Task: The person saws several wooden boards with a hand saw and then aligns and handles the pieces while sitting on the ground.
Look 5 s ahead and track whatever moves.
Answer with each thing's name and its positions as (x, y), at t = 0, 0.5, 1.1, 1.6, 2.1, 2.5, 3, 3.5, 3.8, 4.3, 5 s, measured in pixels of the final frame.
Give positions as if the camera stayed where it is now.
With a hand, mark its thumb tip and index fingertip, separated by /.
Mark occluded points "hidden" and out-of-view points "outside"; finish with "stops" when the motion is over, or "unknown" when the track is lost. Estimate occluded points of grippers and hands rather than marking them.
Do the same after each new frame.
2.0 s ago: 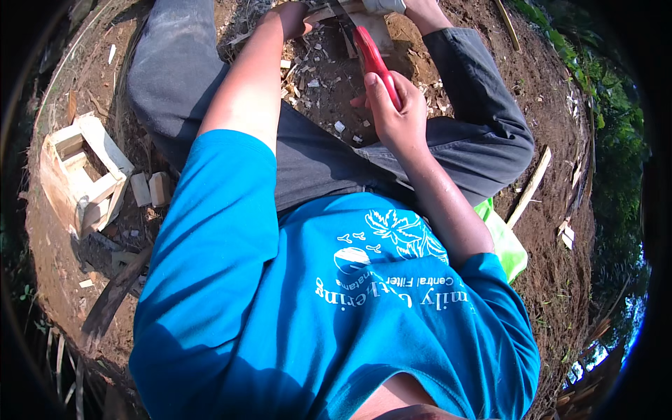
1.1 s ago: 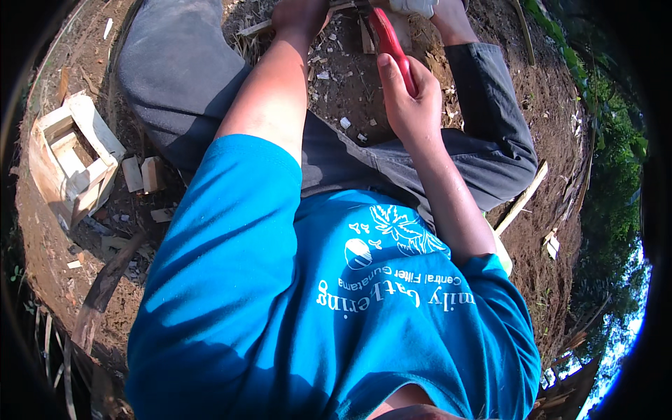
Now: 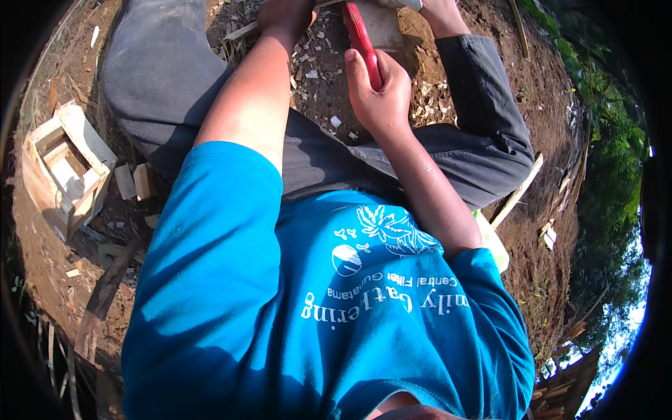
hand saw with red handle: (348, 5) (381, 56) (351, 9) (354, 16) (348, 2) (349, 5) (348, 23) (363, 20) (362, 20) (359, 39) (418, 45)
thin wooden slat: (286, 15) (283, 14) (285, 12) (301, 1) (293, 2) (293, 4) (289, 6) outside (289, 0) stops
right hand: (350, 55)/(361, 77) (390, 111)/(400, 136) (351, 69)/(361, 82) (356, 70)/(361, 79) (342, 55)/(352, 69) (350, 53)/(362, 73) (336, 84)/(342, 88) (373, 64)/(360, 78) (366, 57)/(366, 82) (348, 74)/(352, 97) outside/(420, 9)

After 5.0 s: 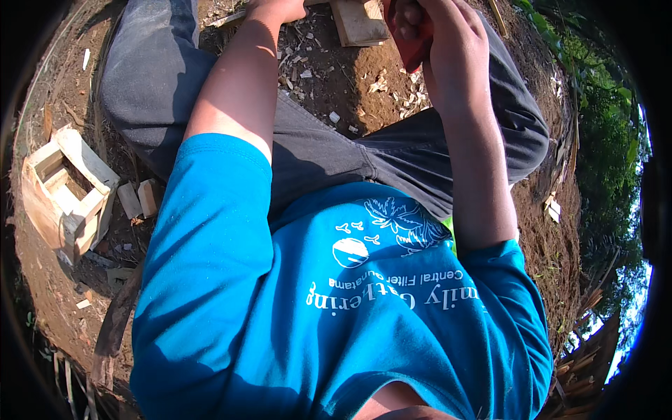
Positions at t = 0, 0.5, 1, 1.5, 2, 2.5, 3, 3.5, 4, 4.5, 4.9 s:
hand saw with red handle: (407, 26) (358, 15) (380, 58) (356, 25) (350, 22) (404, 81) (348, 7) (351, 12) (341, 5) (348, 2) (403, 19)
thin wooden slat: (273, 7) (280, 5) (275, 7) (234, 21) (274, 15) (279, 9) (278, 15) (234, 29) (271, 11) (272, 10) (284, 11)
right hand: outside (368, 70)/(370, 75) (391, 112)/(391, 125) (365, 75)/(374, 94) (344, 86)/(366, 97) (410, 141)/(417, 159) (356, 57)/(366, 71) (357, 53)/(365, 69) (345, 54)/(359, 62) (352, 55)/(365, 66) (434, 91)/(428, 91)

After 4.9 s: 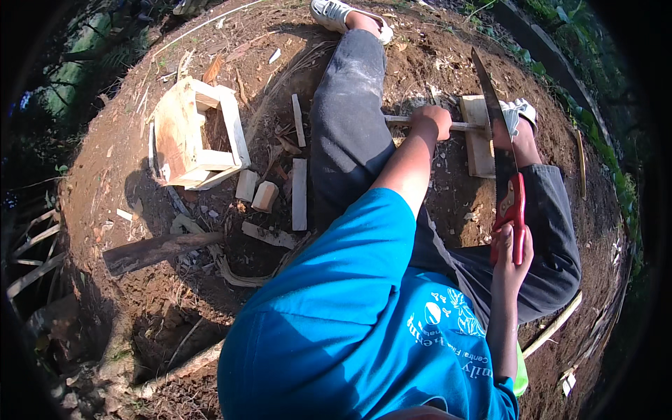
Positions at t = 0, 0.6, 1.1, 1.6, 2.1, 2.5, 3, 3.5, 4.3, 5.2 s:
hand saw with red handle: (507, 168) (495, 182) (500, 185) (490, 178) (489, 189) (489, 184) (471, 135) (475, 131) (474, 133) (497, 134)
thin wooden slat: (430, 123) (428, 120) (430, 121) (423, 118) (423, 119) (422, 120) (422, 115) (421, 116) (394, 108) (424, 114)
left hand: (443, 134)/(439, 126) (441, 131)/(438, 125) (444, 134)/(435, 121) (438, 131)/(433, 121) (439, 130)/(433, 120) (440, 131)/(432, 120) (431, 122)/(428, 120) (435, 123)/(433, 120) (432, 121)/(428, 114) (441, 120)/(436, 113)
right hand: (508, 225)/(504, 225) (515, 239)/(499, 249) (507, 227)/(496, 238) (490, 218)/(483, 231) (488, 230)/(483, 248) (489, 219)/(486, 237) (467, 174)/(467, 187) (475, 166)/(476, 178) (467, 169)/(467, 179) (505, 142)/(504, 153)

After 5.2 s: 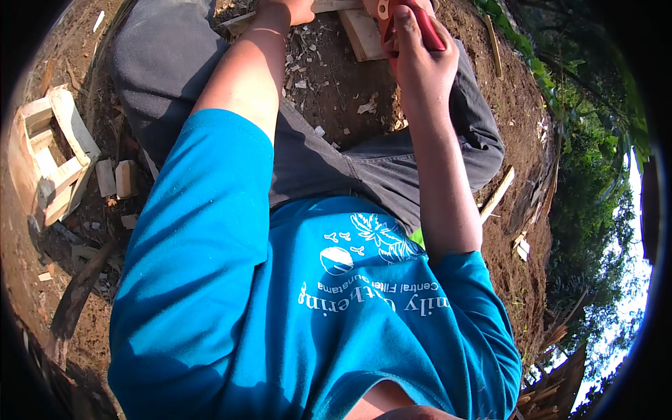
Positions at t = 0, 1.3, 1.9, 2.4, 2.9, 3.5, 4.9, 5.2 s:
hand saw with red handle: (391, 8) (383, 46) (367, 24) (358, 20) (357, 26) (408, 89) (349, 10) (380, 31)
thin wooden slat: (289, 10) (293, 14) (248, 21) (289, 12) (282, 12) (289, 13) (283, 15) (317, 11)
left hand: (311, 13)/(305, 7) (310, 17)/(299, 13) (311, 16)/(302, 11) (306, 13)/(299, 6) (308, 15)/(299, 11) (309, 16)/(295, 12) (295, 15)/(290, 16) (333, 22)/(320, 23)
right hand: (404, 17)/(403, 31) (392, 94)/(397, 115) (367, 56)/(380, 83) (364, 71)/(366, 78) (356, 75)/(366, 91) (417, 150)/(421, 168) (348, 53)/(358, 74) (397, 91)/(412, 103)

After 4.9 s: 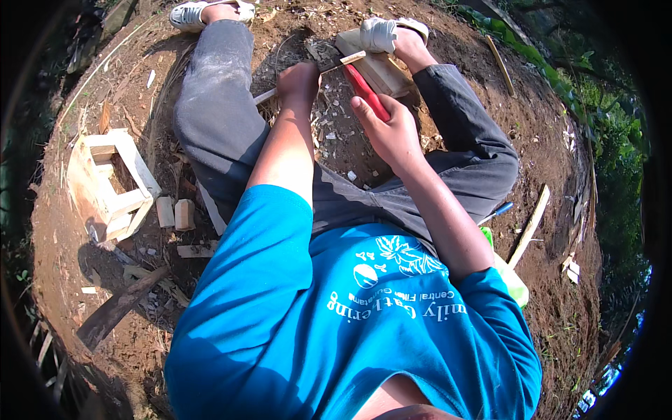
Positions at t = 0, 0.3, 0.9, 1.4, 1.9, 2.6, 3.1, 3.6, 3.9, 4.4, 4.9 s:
hand saw with red handle: (346, 67) (367, 81) (633, 141) (614, 102) (608, 131) (584, 31) (566, 12) (577, 73) hidden hidden hidden
thin wooden slat: (304, 78) (329, 71) (379, 27) (420, 21) (481, 41) (503, 65) (525, 54) (517, 56) (476, 54) (493, 61) (500, 70)
wooden birdhouse-like box frame: (110, 186) (110, 186) (110, 186) (110, 186) (110, 186) (110, 186) (105, 193) (109, 187) (89, 170) outside (287, 70)
left hand: (314, 76)/(310, 77) (344, 78)/(335, 81) (429, 41)/(406, 47) (455, 23)/(438, 19) (480, 75)/(478, 15) (460, 93)/(469, 34) (108, 148)/(76, 163) (101, 184)/(96, 183) (55, 188)/(53, 181) unknown
right hand: (354, 104)/(368, 120) (392, 126)/(411, 134) (631, 220)/(610, 211) (619, 131)/(601, 122) unknown

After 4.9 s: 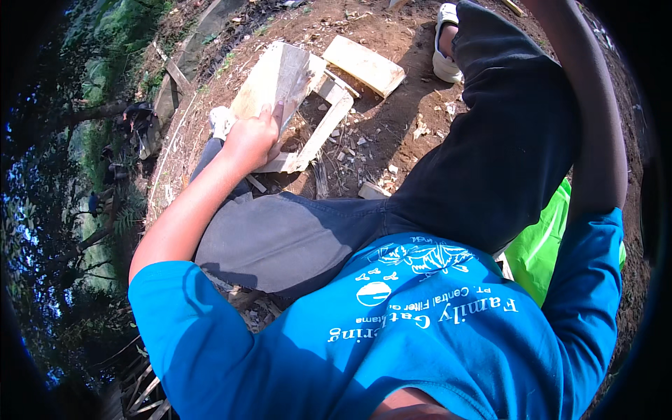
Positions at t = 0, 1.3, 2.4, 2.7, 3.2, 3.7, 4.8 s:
hand saw with red handle: hidden hidden hidden hidden hidden outside (474, 51)
thin wooden slat: (397, 3) (427, 16) (385, 22) (321, 60) (324, 83) (352, 75) (325, 50)
wooden birdhouse-like box frame: (289, 108) (325, 137) (357, 142) stops
left hand: (270, 143)/(270, 111) (312, 158)/(304, 107) (382, 79)/(336, 28) (331, 85)/(312, 54) (334, 94)/(319, 69) (355, 89)/(332, 76) (332, 62)/(319, 55)

